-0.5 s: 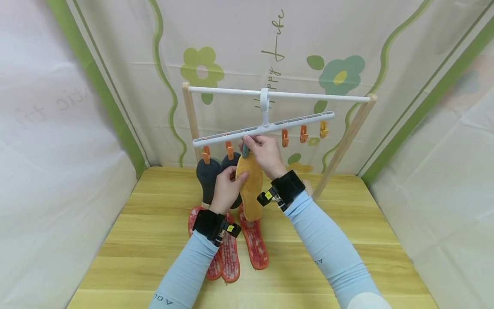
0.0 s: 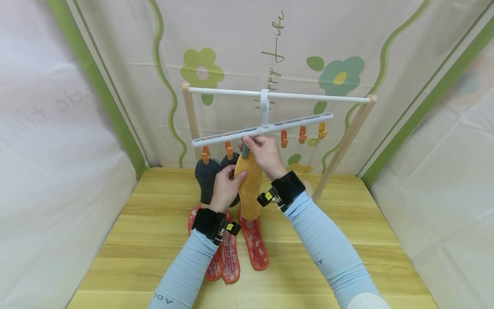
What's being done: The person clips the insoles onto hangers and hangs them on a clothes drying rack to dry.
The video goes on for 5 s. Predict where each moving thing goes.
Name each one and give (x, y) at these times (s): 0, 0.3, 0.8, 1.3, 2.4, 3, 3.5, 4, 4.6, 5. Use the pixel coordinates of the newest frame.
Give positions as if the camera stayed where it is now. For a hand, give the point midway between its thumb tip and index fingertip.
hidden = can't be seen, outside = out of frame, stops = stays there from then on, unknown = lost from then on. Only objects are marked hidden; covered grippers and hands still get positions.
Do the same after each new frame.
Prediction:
yellow insole: (249, 185) (249, 183) (250, 179) (251, 176) (254, 173) (254, 169) stops
left hand: (245, 170) (245, 169) (245, 173) (243, 172) (242, 175) (238, 178) (231, 192) (208, 215) (187, 223) (189, 223)
right hand: (242, 138) (241, 139) (243, 139) (244, 138) (253, 138) (266, 147) (275, 167) (284, 184) (289, 197) (294, 193)

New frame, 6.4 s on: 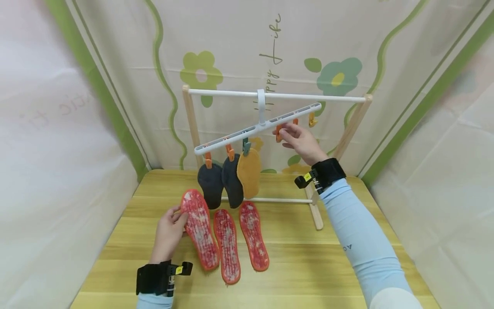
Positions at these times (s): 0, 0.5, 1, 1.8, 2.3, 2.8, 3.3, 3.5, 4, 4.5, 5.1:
red patterned insole: (200, 230) (207, 233) (226, 228) (265, 198) (273, 190) (274, 187) (278, 180) (279, 178) (282, 177) (282, 174) (282, 171)
left hand: (184, 209) (194, 212) (212, 208) (254, 183) (263, 175) (265, 172) (270, 169) (270, 166) stops
right hand: (279, 127) (279, 130) (279, 132) (282, 134) (281, 134) (280, 132) (281, 131) (282, 131) (283, 131) (282, 134) (282, 137)

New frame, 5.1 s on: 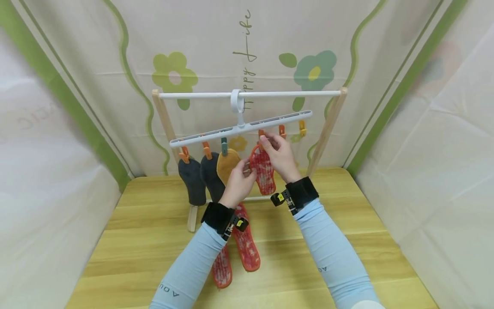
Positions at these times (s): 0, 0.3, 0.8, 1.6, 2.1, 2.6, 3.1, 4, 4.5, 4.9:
red patterned insole: (263, 169) (264, 169) (273, 170) (266, 169) (266, 168) (261, 155) stops
red patterned insole: (222, 263) (222, 263) (222, 263) (222, 263) (222, 263) (222, 263) (222, 263) (218, 251) stops
left hand: (254, 164) (255, 164) (260, 164) (255, 169) (248, 178) (232, 192) (211, 207) (202, 225) (208, 230) (207, 231)
right hand: (261, 135) (261, 136) (266, 137) (266, 141) (269, 144) (281, 145) (292, 166) (293, 215) (292, 225) (291, 227)

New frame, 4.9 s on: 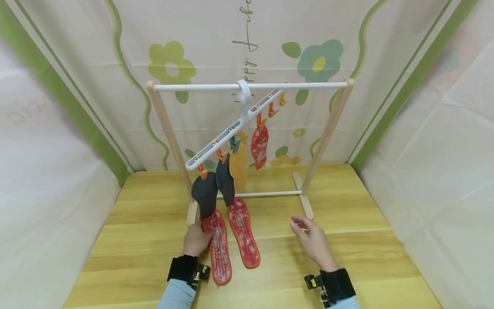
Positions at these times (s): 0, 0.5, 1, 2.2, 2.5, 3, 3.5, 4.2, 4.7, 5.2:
red patterned insole: (218, 247) (219, 251) (218, 259) (218, 245) (221, 238) (247, 222) (259, 213) (266, 203) (276, 192) (289, 179)
left hand: (208, 227) (207, 230) (206, 239) (212, 230) (217, 224) (238, 208) (243, 205) (249, 195) (257, 184) (269, 171)
right hand: (293, 223) (295, 223) (294, 225) (295, 222) (296, 206) (297, 138) (279, 108) (277, 115) (284, 116) (286, 119)

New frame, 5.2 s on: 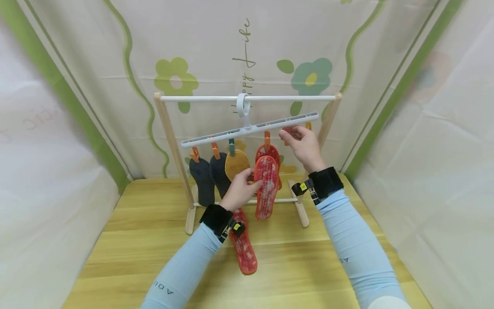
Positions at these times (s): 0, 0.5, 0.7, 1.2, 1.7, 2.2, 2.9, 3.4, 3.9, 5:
red patterned insole: (266, 185) (276, 179) (279, 179) (281, 178) (282, 174) (283, 173) (280, 171) (277, 166) stops
left hand: (263, 179) (274, 171) (276, 170) (278, 169) (279, 166) (280, 163) (277, 166) (272, 164) (272, 165) (253, 192)
right hand: (281, 130) (281, 132) (281, 132) (281, 131) (280, 130) (281, 130) (279, 133) (278, 133) (281, 134) (298, 160)

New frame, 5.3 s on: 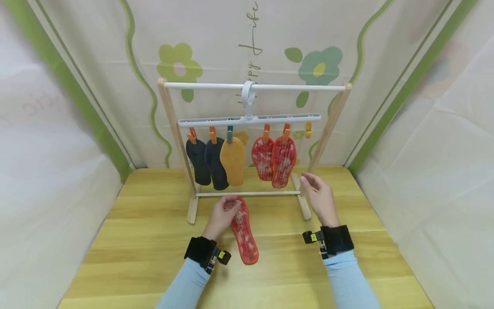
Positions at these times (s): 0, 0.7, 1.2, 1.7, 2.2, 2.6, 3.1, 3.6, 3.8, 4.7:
red patterned insole: (244, 231) (244, 231) (244, 231) (244, 231) (245, 226) (244, 227) (245, 229) (249, 222) (252, 214) (280, 190)
left hand: (238, 202) (229, 227) (229, 231) (226, 220) (230, 203) (234, 206) (236, 208) (245, 202) (249, 197) (276, 175)
right hand: (303, 176) (304, 211) (302, 220) (300, 227) (300, 228) (303, 230) (307, 225) (320, 184) (323, 164) (308, 125)

